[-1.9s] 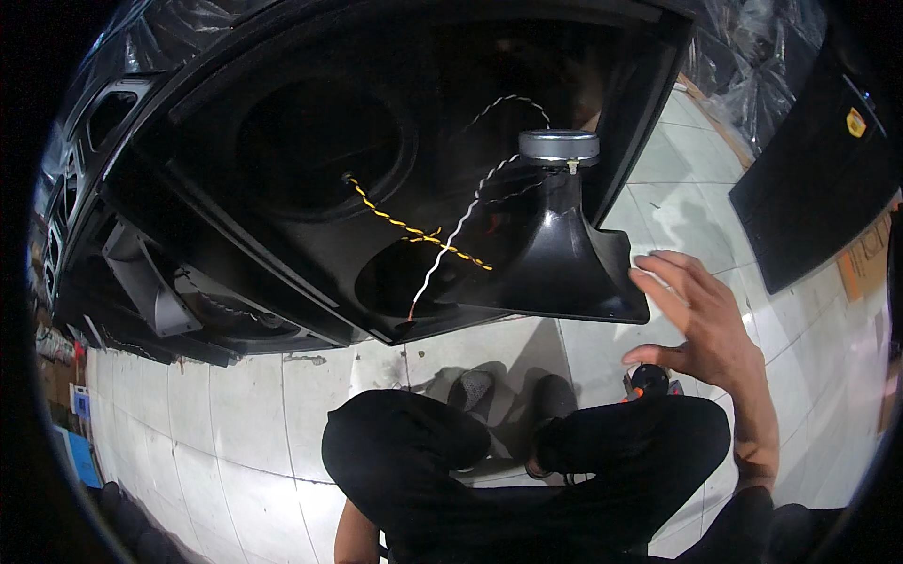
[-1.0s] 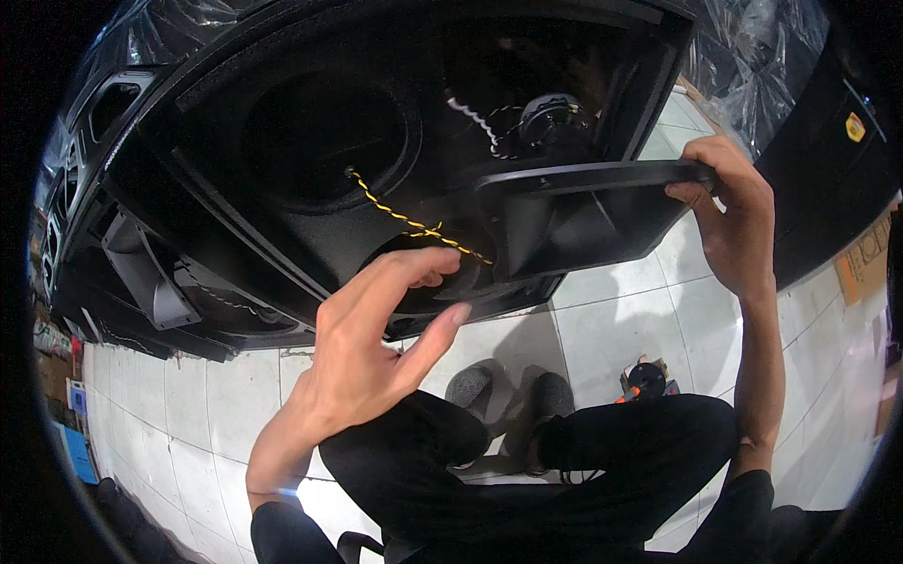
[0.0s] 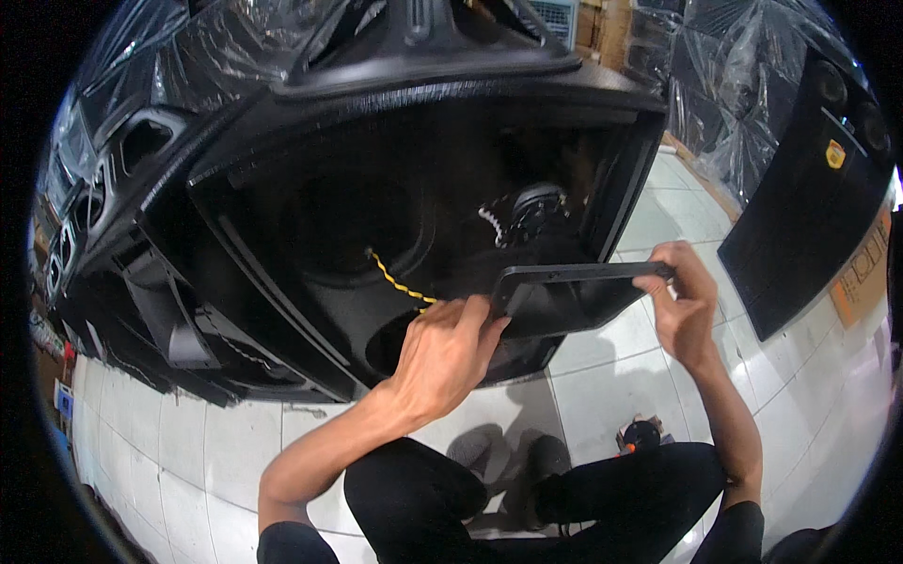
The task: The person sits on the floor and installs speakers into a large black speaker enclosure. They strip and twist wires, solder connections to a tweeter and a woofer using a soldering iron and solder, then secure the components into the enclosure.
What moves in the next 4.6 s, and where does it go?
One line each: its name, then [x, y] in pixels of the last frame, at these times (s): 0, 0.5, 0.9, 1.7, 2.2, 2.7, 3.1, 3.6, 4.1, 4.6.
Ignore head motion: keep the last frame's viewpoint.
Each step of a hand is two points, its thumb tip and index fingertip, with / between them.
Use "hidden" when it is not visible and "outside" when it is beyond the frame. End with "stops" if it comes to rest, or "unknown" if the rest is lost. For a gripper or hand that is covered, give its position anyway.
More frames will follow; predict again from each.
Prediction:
black horn tweeter with silver driver: [559, 279] [566, 268] [566, 259] [556, 280] [537, 291] [530, 292] [528, 289] [536, 275] stops
white twisted wire: [494, 224] [494, 224] [494, 224] [494, 224] [478, 232] [545, 207] [548, 220] [555, 201] [559, 186] [572, 162]
left hand: [498, 324]/[479, 315] [537, 300]/[544, 265] [564, 326]/[588, 270] [523, 307]/[524, 274] [489, 233]/[488, 227] [532, 198]/[530, 188] [486, 232]/[481, 228] [517, 236]/[496, 245] [490, 206]/[488, 203] [509, 185]/[512, 182]
right hand: [637, 279]/[651, 268] [628, 284]/[636, 278] [630, 293]/[631, 286] [622, 282]/[635, 271] [623, 282]/[638, 272] [616, 300]/[618, 292] [618, 301]/[625, 297] [612, 300]/[626, 303] [614, 297]/[623, 296] [613, 307]/[612, 299]

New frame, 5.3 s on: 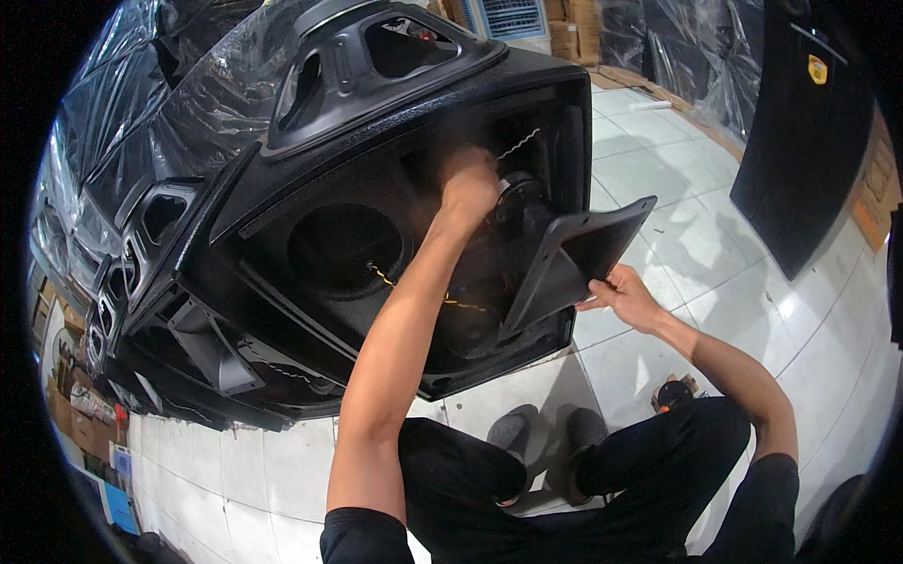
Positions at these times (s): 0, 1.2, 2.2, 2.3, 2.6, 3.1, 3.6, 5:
black horn tweeter with silver driver: [562, 254] [548, 287] [542, 292] stops
white twisted wire: [516, 147] [518, 151] [519, 166] [516, 169] [525, 182] [506, 191] [518, 192] [503, 183]
left hand: [491, 171]/[491, 167] [505, 172]/[494, 173] [482, 197]/[488, 186] [481, 200]/[487, 187] [482, 197]/[488, 181] [473, 191]/[467, 185] [514, 206]/[521, 234] [520, 224]/[515, 215]
right hand: [588, 283]/[575, 276] [555, 315]/[544, 306] [592, 188]/[594, 185] [578, 184]/[579, 181] [563, 183]/[564, 181] [551, 225]/[551, 224] [538, 215]/[532, 233] [538, 238]/[530, 244]

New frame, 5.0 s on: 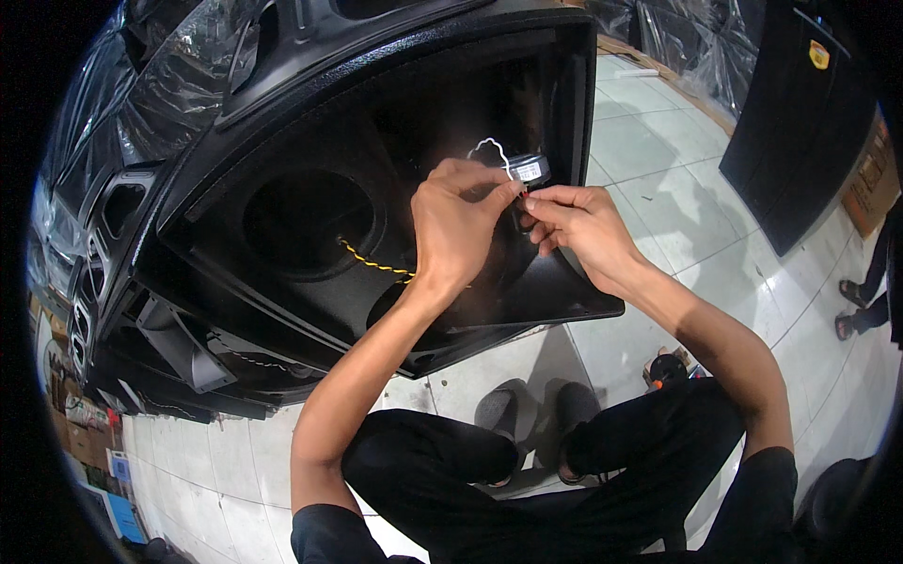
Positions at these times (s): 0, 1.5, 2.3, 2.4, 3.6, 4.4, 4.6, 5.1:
white twisted wire: [490, 141] [494, 141] [508, 134] [507, 133] [513, 130] stops
left hand: [508, 187]/[503, 177] [516, 184]/[508, 176] [523, 180]/[518, 168] [523, 178]/[518, 167] stops
right hand: [530, 203]/[519, 210] [538, 192]/[532, 200] [535, 195]/[546, 196] [536, 195]/[545, 194] [539, 187]/[536, 205] [542, 207]/[549, 195] [549, 203]/[553, 195] [542, 199]/[543, 192]

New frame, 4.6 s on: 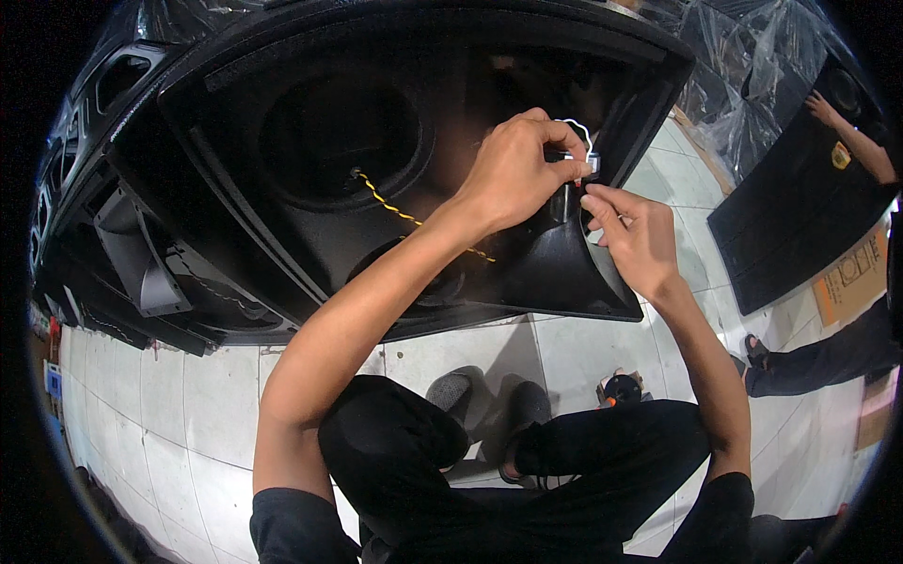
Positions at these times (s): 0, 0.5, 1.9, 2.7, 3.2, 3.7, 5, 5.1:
white twisted wire: [577, 123] [578, 122] [574, 122] [566, 123] [541, 121] [545, 118] [540, 119] [538, 119]
left hand: [577, 170]/[570, 160] [578, 170]/[572, 159] [578, 170]/[570, 158] [575, 170]/[566, 158] [560, 192]/[558, 195] [567, 196]/[555, 192] [574, 196]/[579, 202] [574, 200]/[576, 206]
right hand: [587, 203]/[588, 196] [582, 197]/[581, 190] [581, 184]/[569, 206] [590, 183]/[568, 195] [576, 153]/[580, 150] [580, 150]/[574, 154] [577, 147]/[572, 147] [576, 147]/[572, 147]

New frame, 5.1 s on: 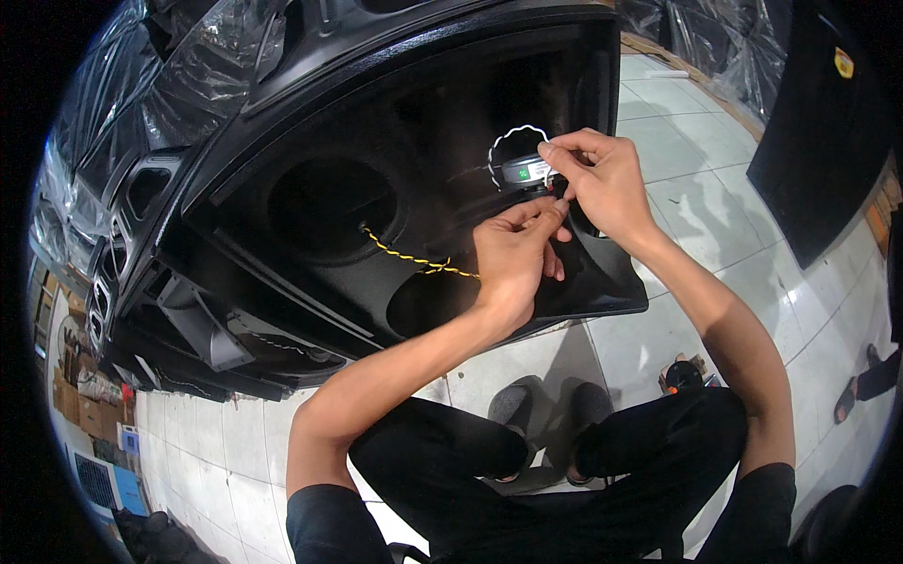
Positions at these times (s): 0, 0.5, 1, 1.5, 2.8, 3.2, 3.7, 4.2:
blue solder spool: hidden hidden hidden hidden [440, 426] [425, 418] [394, 398] [326, 348]
left hand: [557, 203]/[565, 206] [546, 192]/[559, 195] [515, 215]/[519, 215] [437, 299]/[436, 286] [408, 428]/[407, 427] [472, 412]/[474, 410] [574, 394]/[570, 382] [311, 348]/[322, 317]
right hand: [545, 149]/[546, 150] [545, 150]/[547, 150] [619, 146]/[618, 141] [709, 281]/[701, 290] [703, 324]/[706, 324] [693, 311]/[692, 319] [702, 416]/[704, 412] [651, 413]/[652, 400]

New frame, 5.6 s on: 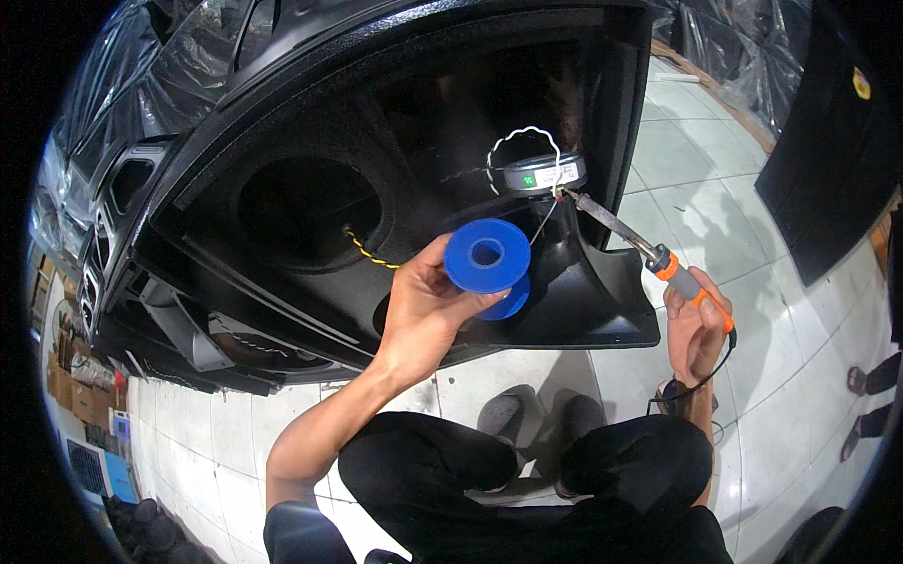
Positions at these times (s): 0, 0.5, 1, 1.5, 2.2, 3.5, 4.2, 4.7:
right hand: [705, 308]/[682, 265] [699, 304]/[677, 265] [698, 297]/[674, 263] [686, 316]/[675, 275] [677, 318]/[675, 281] stops

